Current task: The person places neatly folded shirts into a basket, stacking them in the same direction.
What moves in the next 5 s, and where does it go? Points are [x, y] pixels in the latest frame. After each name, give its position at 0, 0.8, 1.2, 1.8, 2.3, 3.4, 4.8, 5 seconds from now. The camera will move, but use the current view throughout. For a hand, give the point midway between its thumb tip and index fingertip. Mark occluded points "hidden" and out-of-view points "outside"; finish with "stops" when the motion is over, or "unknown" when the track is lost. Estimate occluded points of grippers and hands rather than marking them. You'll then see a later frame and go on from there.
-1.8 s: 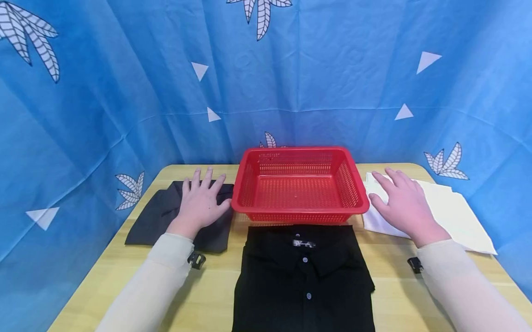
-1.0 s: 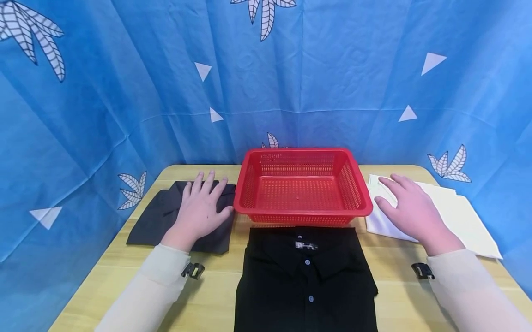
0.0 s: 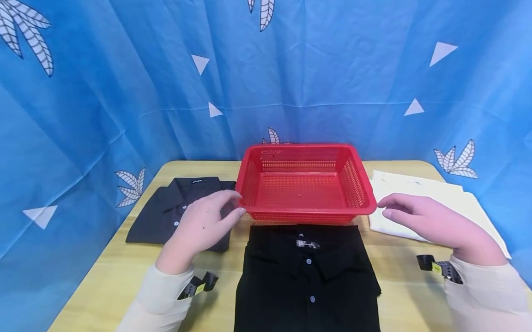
left hand: [240, 206] [243, 222] [247, 233] [247, 238] [245, 251] [253, 261] [253, 251] [252, 250]
right hand: [380, 211] [374, 224] [369, 233] [361, 249] [361, 258] [348, 265] [335, 257] [333, 251]

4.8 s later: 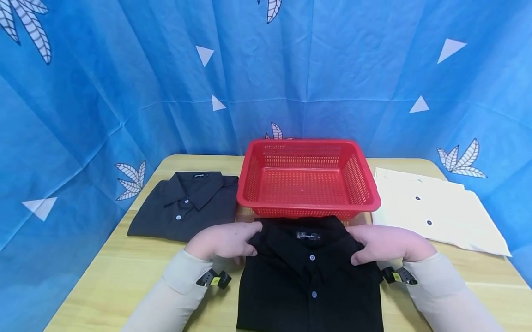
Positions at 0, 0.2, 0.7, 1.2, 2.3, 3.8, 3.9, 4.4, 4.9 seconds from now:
folded black shirt: [309, 276] [309, 275] [313, 270] [308, 244] [310, 184] [307, 170] [307, 173] [305, 179] [303, 180]
left hand: [256, 247] [256, 246] [248, 241] [230, 221] [244, 156] [255, 146] [257, 149] [262, 157] [266, 160]
right hand: [339, 254] [337, 248] [348, 234] [353, 214] [363, 156] [348, 148] [347, 152] [339, 161] [336, 166]

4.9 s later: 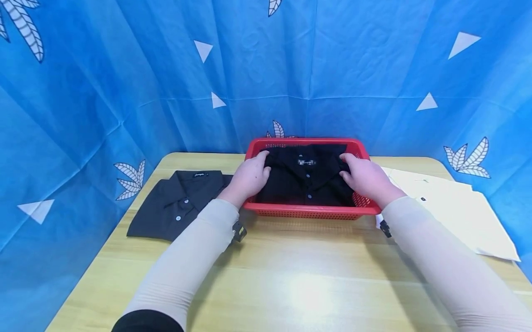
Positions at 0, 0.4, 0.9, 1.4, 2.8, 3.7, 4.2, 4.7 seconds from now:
folded dark gray shirt: [183, 207] [183, 207] [183, 207] [183, 207] [183, 207] [183, 207] [179, 216] [178, 218]
left hand: [267, 159] [270, 167] [265, 177] [262, 177] [172, 171] [136, 198] [138, 205] [141, 203]
right hand: [339, 166] [344, 164] [340, 166] [340, 169] [233, 231] [230, 213] [224, 217] [221, 219]

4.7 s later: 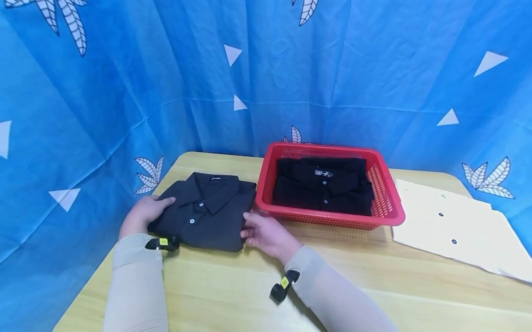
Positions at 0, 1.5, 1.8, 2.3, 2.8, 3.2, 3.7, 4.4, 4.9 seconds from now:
folded dark gray shirt: [204, 213] [204, 217] [202, 219] [199, 216] [209, 201] [231, 189] [258, 183] [315, 177] [332, 173]
left hand: [160, 198] [166, 194] [165, 192] [165, 188] [169, 175] [182, 167] [208, 161] [263, 148] [282, 146]
right hand: [240, 218] [233, 209] [229, 211] [226, 208] [245, 190] [269, 177] [300, 165] [354, 162] [369, 161]

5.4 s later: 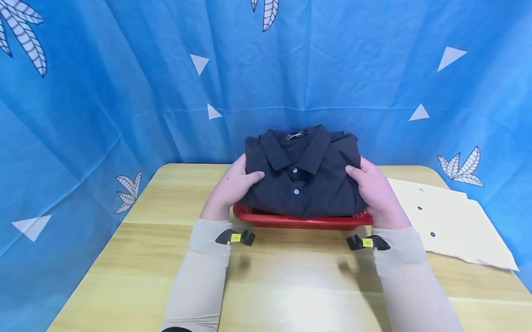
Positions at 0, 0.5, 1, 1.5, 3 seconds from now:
folded dark gray shirt: [303, 177] [302, 179] [301, 183] [302, 188] [304, 189]
left hand: [259, 160] [256, 161] [262, 169] [266, 179] [272, 176]

